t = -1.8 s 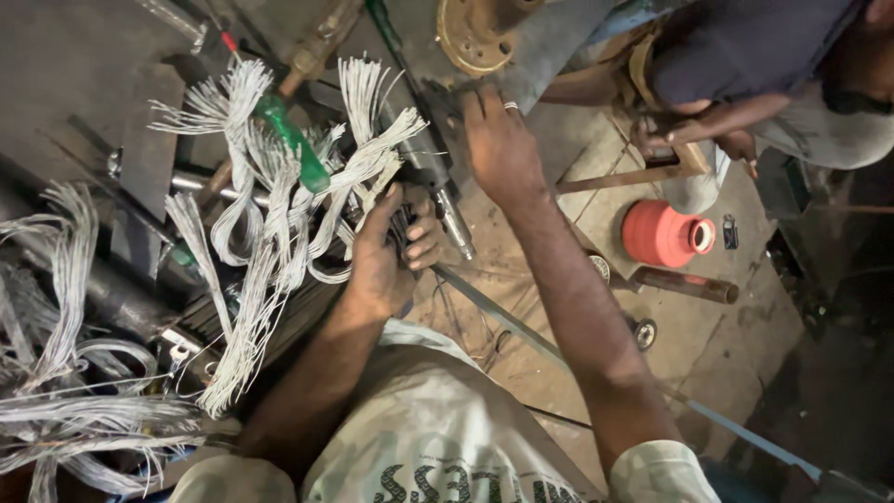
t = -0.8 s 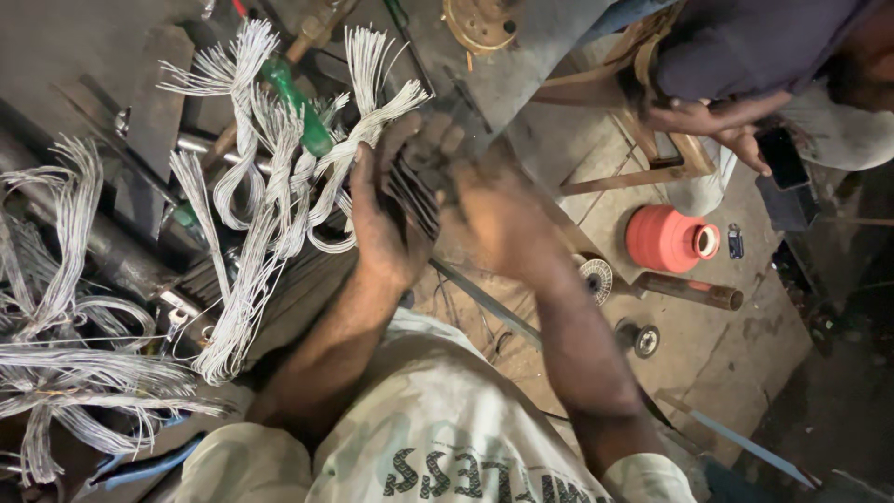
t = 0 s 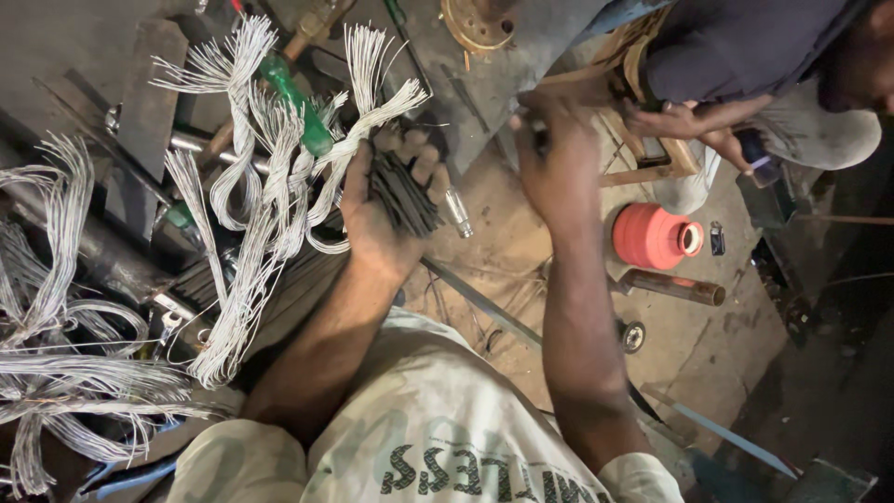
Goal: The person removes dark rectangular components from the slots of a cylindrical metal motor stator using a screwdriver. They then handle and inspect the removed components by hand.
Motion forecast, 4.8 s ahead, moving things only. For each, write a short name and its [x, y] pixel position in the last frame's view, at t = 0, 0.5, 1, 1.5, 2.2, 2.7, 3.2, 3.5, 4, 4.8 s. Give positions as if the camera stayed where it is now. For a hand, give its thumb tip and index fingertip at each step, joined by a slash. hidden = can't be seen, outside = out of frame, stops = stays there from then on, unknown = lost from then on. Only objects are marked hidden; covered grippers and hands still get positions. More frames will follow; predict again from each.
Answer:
bundle of dark thin strips: [404, 193] [395, 201] [423, 224] [525, 321] outside outside [600, 473] [570, 464] outside outside
left hand: [359, 147]/[386, 149] [353, 153]/[382, 157] [394, 172]/[435, 168] [530, 271]/[549, 288] [621, 443]/[625, 463] [619, 447]/[624, 476] [627, 440]/[629, 456] [596, 425]/[592, 452] [577, 468]/[567, 490] outside
right hand: [504, 125]/[515, 102] [461, 108]/[481, 98] [514, 189]/[517, 196] [601, 364]/[605, 352] outside outside outside outside/[621, 502] outside outside

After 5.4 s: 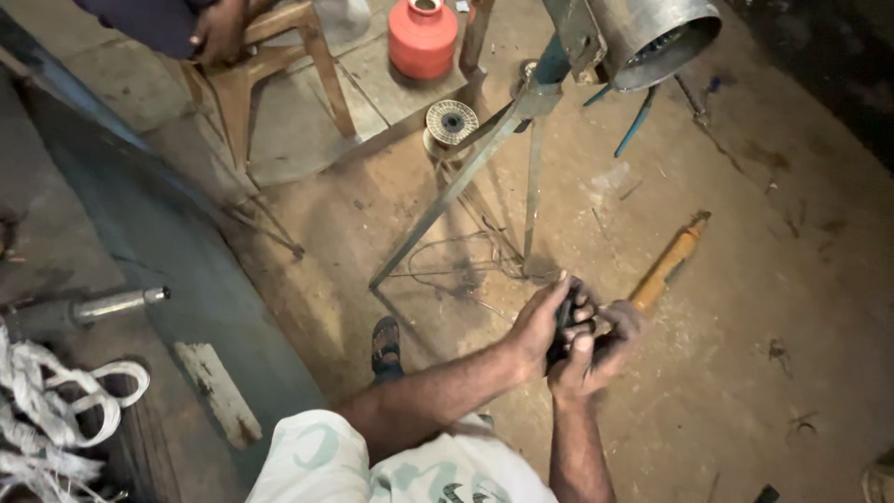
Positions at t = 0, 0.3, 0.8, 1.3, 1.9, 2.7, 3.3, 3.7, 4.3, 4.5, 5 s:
bundle of dark thin strips: [563, 324] [549, 361] [559, 401] [552, 334] [622, 340] [602, 283] [572, 261] [548, 253] [545, 262] [550, 262] [540, 256]
left hand: [566, 272]/[580, 299] [548, 318]/[558, 336] [573, 354]/[582, 368] [558, 303]/[559, 316] [632, 292]/[637, 305] [594, 231]/[610, 244] [554, 211]/[567, 222] [537, 216]/[543, 219] [541, 220]/[546, 231] [552, 221]/[551, 227] [534, 217]/[540, 216]
right hand: [584, 336]/[602, 314] [565, 366]/[579, 348] [588, 418]/[610, 391] [585, 374]/[594, 352] [668, 355]/[687, 332] [628, 285]/[644, 242] [580, 261]/[596, 241] [554, 262]/[553, 249] [719, 291]/[684, 240] [721, 313]/[737, 253] [552, 284]/[575, 256]

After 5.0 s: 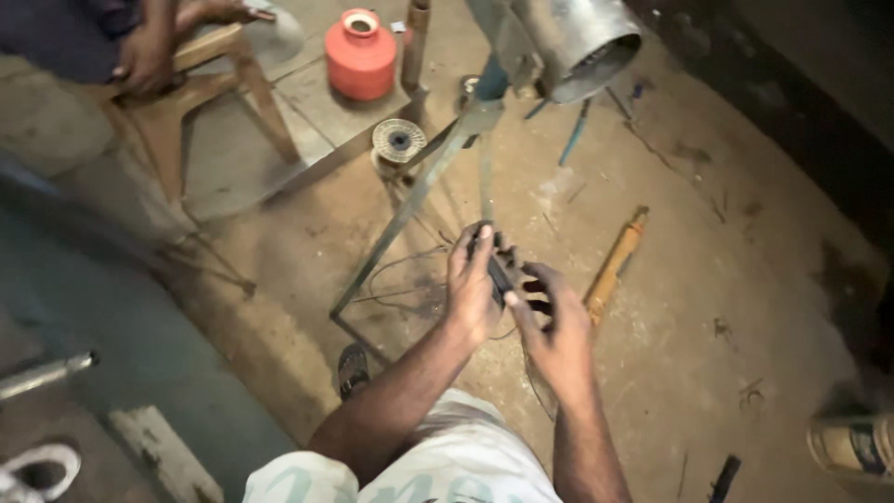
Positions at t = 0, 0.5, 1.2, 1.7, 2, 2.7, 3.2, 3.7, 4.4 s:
bundle of dark thin strips: [496, 272] [512, 292] [516, 292] [513, 276] [501, 281] [488, 275] [493, 293] [511, 319] [502, 321]
left hand: [487, 234]/[492, 233] [514, 251]/[521, 254] [534, 269]/[540, 264] [524, 276]/[533, 269] [506, 276]/[515, 288] [491, 269]/[506, 273] [501, 291]/[509, 288] [525, 333]/[531, 324] [520, 332]/[523, 326]
right hand: [511, 299]/[529, 269] [503, 314]/[506, 300] [512, 304]/[501, 306] [511, 293]/[497, 291] [501, 297]/[494, 300] [505, 308]/[503, 287] [550, 302]/[553, 289] [532, 321]/[531, 315] [574, 312]/[566, 315]

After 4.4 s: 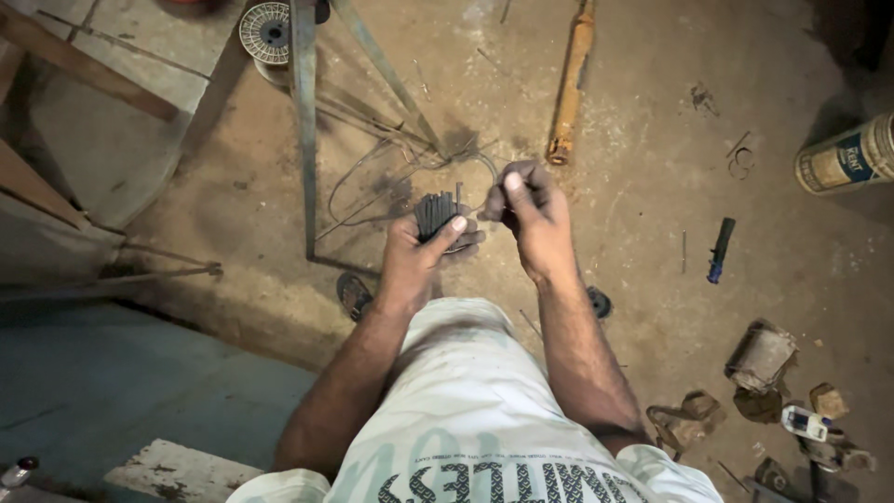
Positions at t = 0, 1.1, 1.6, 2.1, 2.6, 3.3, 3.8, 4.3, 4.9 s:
bundle of dark thin strips: [437, 219] [432, 223] [433, 225] [435, 226] [422, 223] [427, 228] [429, 232] [425, 233] [433, 232]
left hand: [460, 224]/[463, 214] [457, 230]/[464, 217] [454, 238]/[461, 224] [453, 235]/[463, 218] [441, 236]/[455, 223] [442, 240]/[457, 225] [446, 246]/[459, 236] [442, 244]/[462, 232] [448, 248]/[461, 241]
right hand: [509, 179]/[502, 184] [497, 188]/[490, 190] [461, 212]/[461, 202] [472, 202]/[469, 200] [488, 187]/[479, 184] [469, 202]/[465, 204] [454, 221]/[450, 216] [496, 186]/[485, 194] [448, 223]/[450, 219]

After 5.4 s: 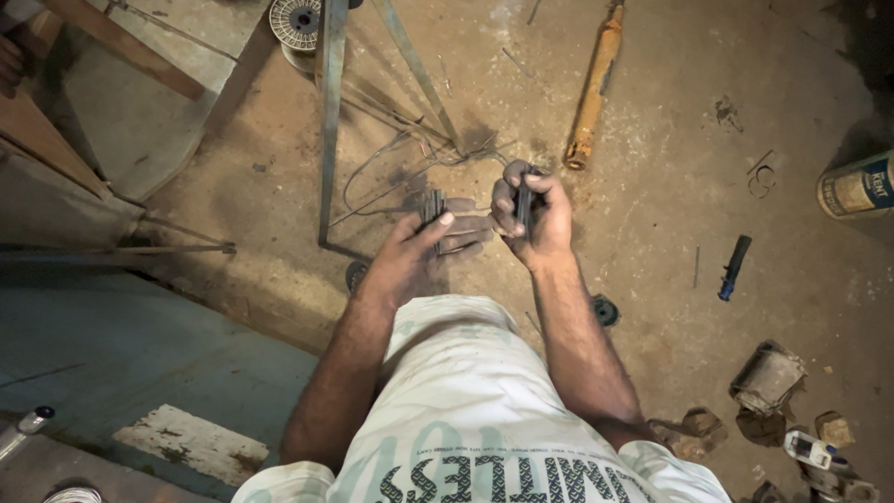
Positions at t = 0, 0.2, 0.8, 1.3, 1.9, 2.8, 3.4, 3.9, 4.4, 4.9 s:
bundle of dark thin strips: [434, 217] [434, 219] [450, 221] [447, 220] [437, 218] [463, 216] [472, 217] [466, 219] [471, 215] [508, 216]
left hand: [450, 220]/[468, 212] [449, 224]/[467, 219] [458, 234]/[474, 227] [459, 230]/[472, 223] [450, 221]/[473, 216] [457, 228]/[475, 228] [463, 234]/[484, 232] [465, 239]/[477, 235] [465, 238]/[482, 239] [451, 220]/[473, 235]
right hand: [533, 176]/[517, 184] [518, 177]/[511, 184] [466, 220]/[471, 212] [464, 215]/[468, 207] [548, 169]/[537, 187] [465, 212]/[463, 201] [506, 176]/[499, 182] [461, 221]/[458, 213] [474, 199]/[471, 197] [510, 184]/[500, 188]

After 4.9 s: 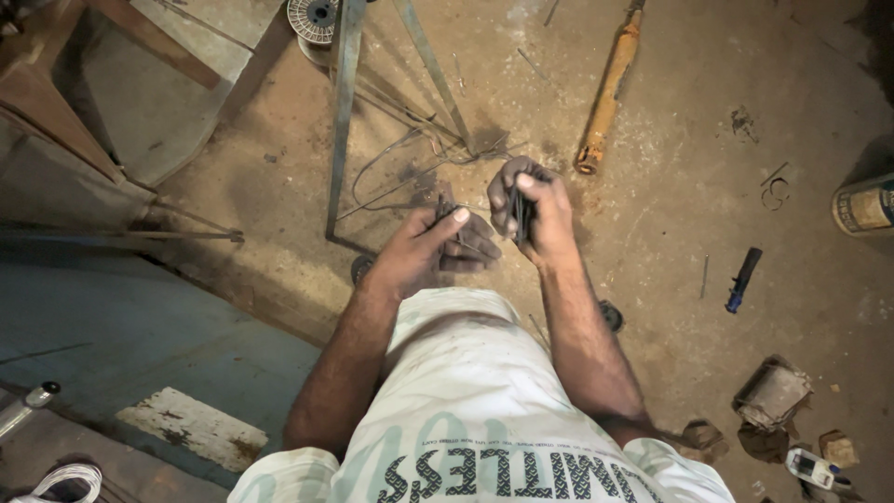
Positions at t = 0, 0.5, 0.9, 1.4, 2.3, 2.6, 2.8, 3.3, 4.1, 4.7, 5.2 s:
bundle of dark thin strips: [518, 212] [490, 213] [494, 206] [495, 201] [472, 199] [465, 190] [473, 200] [516, 239] [476, 223] [303, 185] [273, 178]
left hand: [462, 213]/[483, 229] [472, 236]/[478, 250] [478, 235]/[482, 244] [483, 224]/[487, 239] [447, 188]/[447, 196] [442, 184]/[441, 181] [446, 185]/[450, 192] [494, 221]/[514, 216] [451, 206]/[479, 197] [353, 194]/[317, 148] [256, 157]/[295, 129]
right hand: [523, 181]/[511, 185] [467, 220]/[476, 215] [468, 212]/[472, 211] [471, 193]/[459, 180] [472, 151]/[473, 164] [458, 166]/[464, 180] [468, 175]/[472, 188] [515, 214]/[512, 218] [473, 203]/[475, 199] [265, 192]/[284, 150] [249, 185]/[255, 145]

